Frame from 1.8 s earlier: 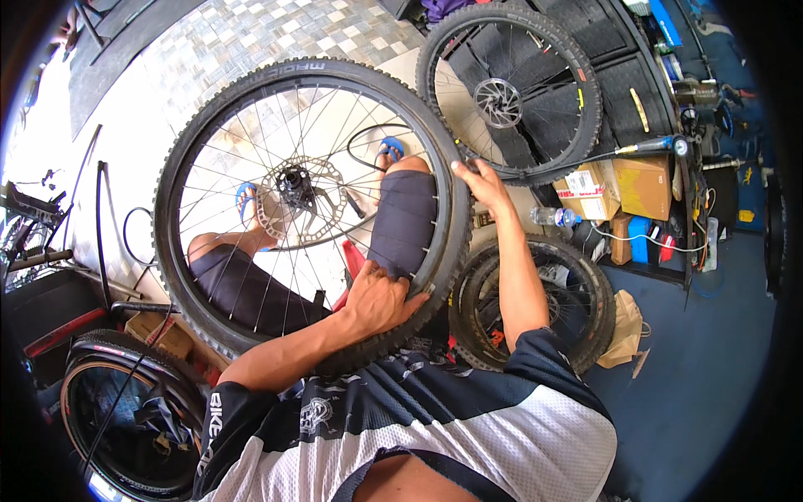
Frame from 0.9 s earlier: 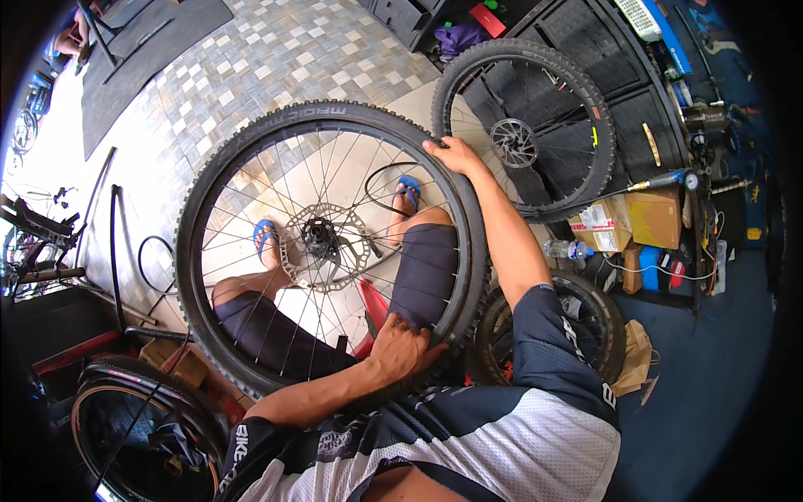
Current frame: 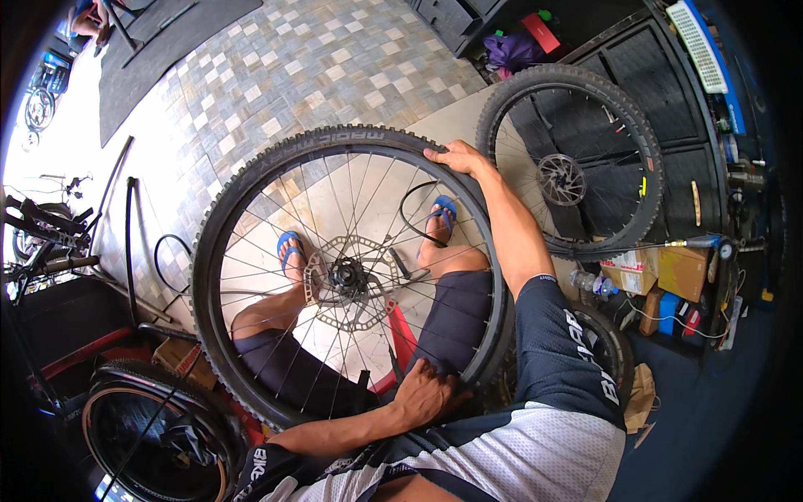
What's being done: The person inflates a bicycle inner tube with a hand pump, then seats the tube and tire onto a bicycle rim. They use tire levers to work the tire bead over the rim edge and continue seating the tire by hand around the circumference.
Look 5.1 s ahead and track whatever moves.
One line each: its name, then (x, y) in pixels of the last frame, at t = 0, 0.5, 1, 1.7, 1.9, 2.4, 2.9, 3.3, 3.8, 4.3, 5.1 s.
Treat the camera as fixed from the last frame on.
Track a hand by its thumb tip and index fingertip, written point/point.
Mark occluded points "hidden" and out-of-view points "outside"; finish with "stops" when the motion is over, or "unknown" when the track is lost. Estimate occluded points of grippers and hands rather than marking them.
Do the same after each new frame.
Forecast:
bicycle wheel with knobby black tire and disc rotor: (351, 279) (344, 273) (337, 284) (345, 291) (344, 293) (350, 300) (358, 318) (366, 335) (366, 325) (369, 325) (350, 282)
left hand: (466, 394)/(444, 384) (466, 392)/(455, 374) (204, 262)/(183, 269) (212, 273)/(201, 277) (221, 327)/(206, 323) (283, 399)/(241, 385) (316, 415)/(241, 391) (346, 425)/(338, 380) (388, 419)/(391, 401) (383, 428)/(389, 414) (271, 328)/(261, 307)
right hand: (421, 153)/(436, 167) (384, 139)/(400, 140) (393, 136)/(413, 147) (411, 139)/(428, 126) (458, 158)/(469, 142) (516, 226)/(529, 205) (506, 318)/(534, 279) (459, 387)/(452, 345) (435, 401)/(425, 388) (435, 410)/(433, 403) (423, 163)/(429, 124)

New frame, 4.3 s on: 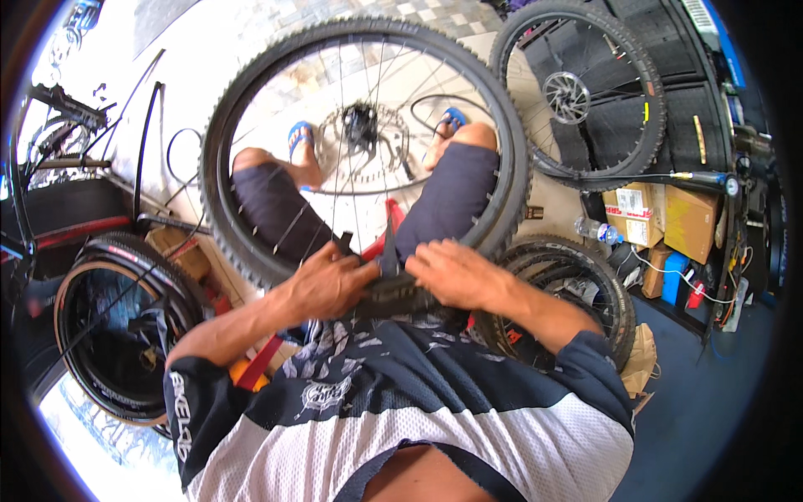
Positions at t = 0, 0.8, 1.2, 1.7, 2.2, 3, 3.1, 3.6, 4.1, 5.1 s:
bicycle wheel with knobby black tire and disc rotor: (365, 163) (354, 152) (343, 150) (349, 148) (346, 145) (346, 148) stops
left hand: (361, 297)/(370, 276) (267, 162)/(264, 140) (229, 109)/(217, 125) (231, 116)/(214, 145) (246, 89)/(228, 113) (243, 95)/(233, 122) (243, 87)/(229, 112) (259, 81)/(244, 108) (258, 82)/(251, 110) (332, 48)/(331, 55)
right hand: (422, 282)/(420, 270) (436, 51)/(444, 24) (423, 38)/(436, 42) (408, 46)/(420, 46) (398, 46)/(422, 61) (375, 41)/(394, 52) (374, 41)/(395, 53) (373, 44)/(394, 60) (362, 40)/(385, 55) (373, 32)/(396, 48)

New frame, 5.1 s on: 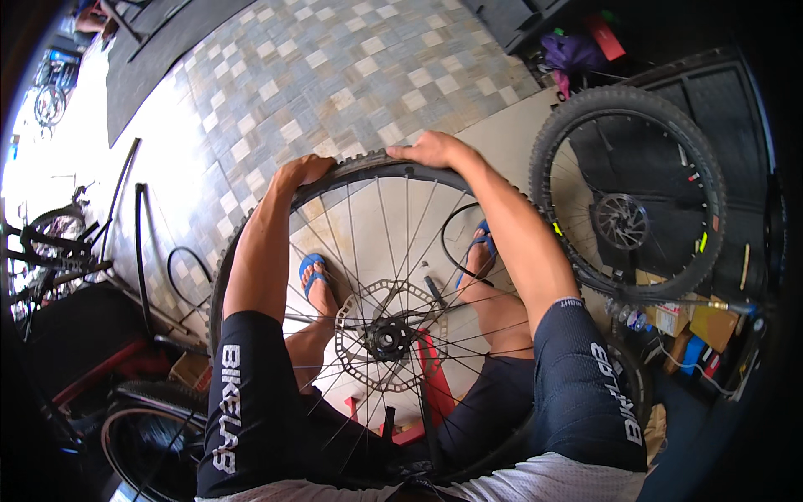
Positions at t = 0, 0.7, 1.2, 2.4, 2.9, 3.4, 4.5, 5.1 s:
bicycle wheel with knobby black tire and disc rotor: (376, 320) (427, 339) (435, 353) (427, 372) (417, 384) (442, 390) (398, 354) (403, 354)
left hand: (334, 167)/(333, 170) (394, 254)/(380, 206) (490, 403)/(495, 374) (467, 390)/(449, 391) (455, 392)/(437, 393) (462, 396)/(443, 397) (469, 394)/(452, 385) (469, 391)/(451, 385)
right hand: (387, 154)/(419, 164) (451, 305)/(459, 275) (452, 300)/(457, 275) (492, 374)/(497, 364) (487, 383)/(488, 379) (449, 485)/(444, 486) (477, 410)/(475, 406) (467, 417)/(466, 412)

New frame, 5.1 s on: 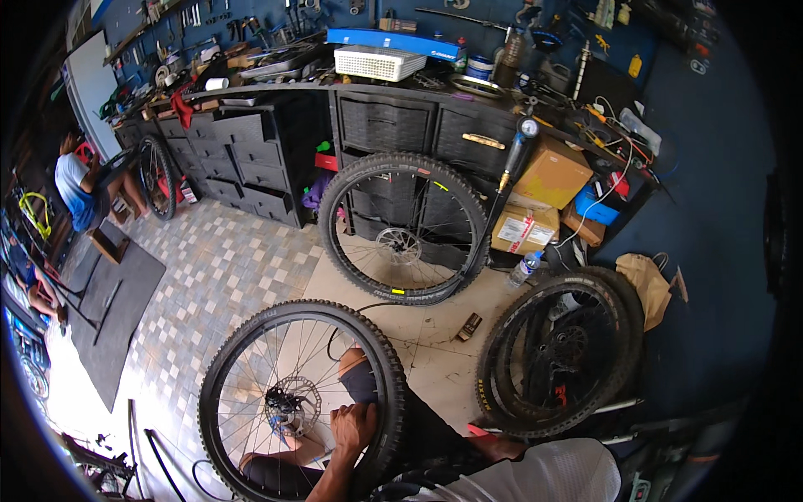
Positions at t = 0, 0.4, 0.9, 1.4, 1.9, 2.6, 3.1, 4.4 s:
bicycle wheel with knobby black tire and disc rotor: (302, 404) (302, 402) (303, 401) (305, 411) (306, 421) (291, 408) (291, 400) (315, 424)
black tire lever tool: hidden hidden hidden hidden hidden (321, 372) (345, 378) outside
left hand: (373, 409)/(364, 415) (365, 406)/(359, 415) (358, 408)/(351, 416) (362, 408)/(355, 418) (376, 410)/(370, 417) (367, 408)/(363, 423) (362, 399)/(353, 410) (399, 410)/(390, 415)
right hand: (457, 443)/(460, 443) (443, 435)/(445, 430) (452, 372)/(458, 362) (443, 398)/(444, 387) (440, 391)/(437, 381) (397, 335)/(398, 337) (376, 400)/(378, 398) outside

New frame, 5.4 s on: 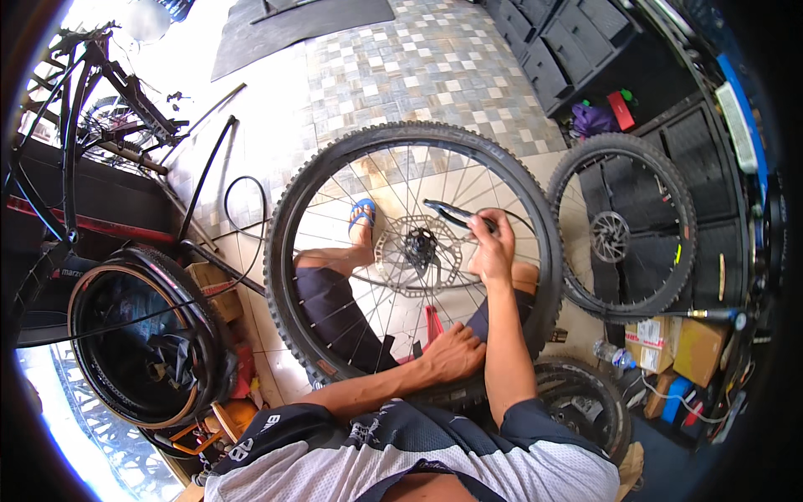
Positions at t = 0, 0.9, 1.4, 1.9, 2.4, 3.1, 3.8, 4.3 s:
bicycle wheel with knobby black tire and disc rotor: (413, 264) (424, 252) (424, 250) (424, 245) stops
black tire lever tool: (459, 216) (392, 107) (382, 128) (373, 130) (370, 130) (371, 131) (353, 121) (358, 119)
left hand: (477, 361)/(472, 353) (358, 151)/(337, 167) stops
right hand: (472, 218)/(480, 213) (433, 179)/(431, 164) (400, 166)/(400, 149) (395, 168)/(390, 151) (388, 170)/(380, 151) (388, 164)/(377, 150) (375, 148)/(373, 141) (345, 127)/(359, 128)

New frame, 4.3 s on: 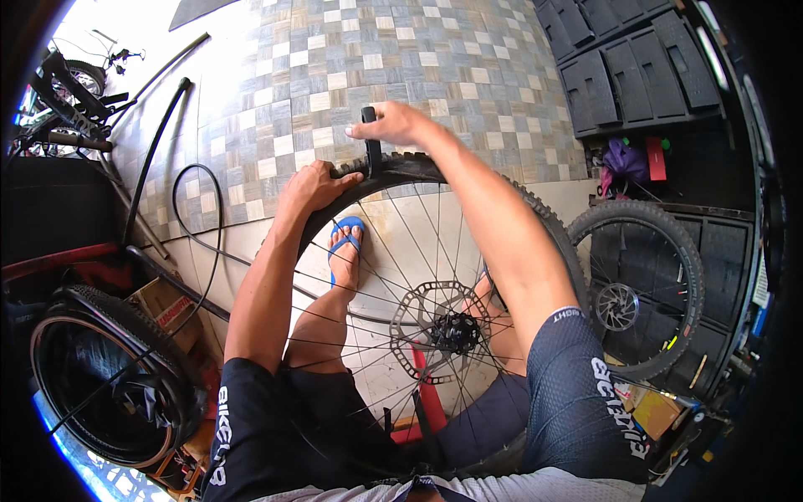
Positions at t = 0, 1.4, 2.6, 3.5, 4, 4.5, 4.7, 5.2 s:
bicycle wheel with knobby black tire and disc rotor: (430, 319) (436, 322) (434, 322) (421, 318) (427, 320) (405, 315) (386, 320) (358, 329)
black tire lever tool: (373, 141) hidden (343, 138) (525, 204) (508, 194) (496, 186) (492, 184) (486, 190)
left hand: (362, 178)/(330, 184) (374, 177)/(344, 178) (362, 180)/(338, 175) (360, 176)/(331, 183) (352, 171)/(323, 167) (276, 200)/(248, 199) (239, 218)/(220, 221) (210, 237)/(197, 256)
right hand: (345, 137)/(363, 135) (355, 126)/(356, 126) (329, 136)/(336, 136) (545, 173)/(540, 172) (566, 300)/(561, 299) (572, 268)/(571, 264) (540, 252)/(535, 239) (481, 226)/(469, 205)

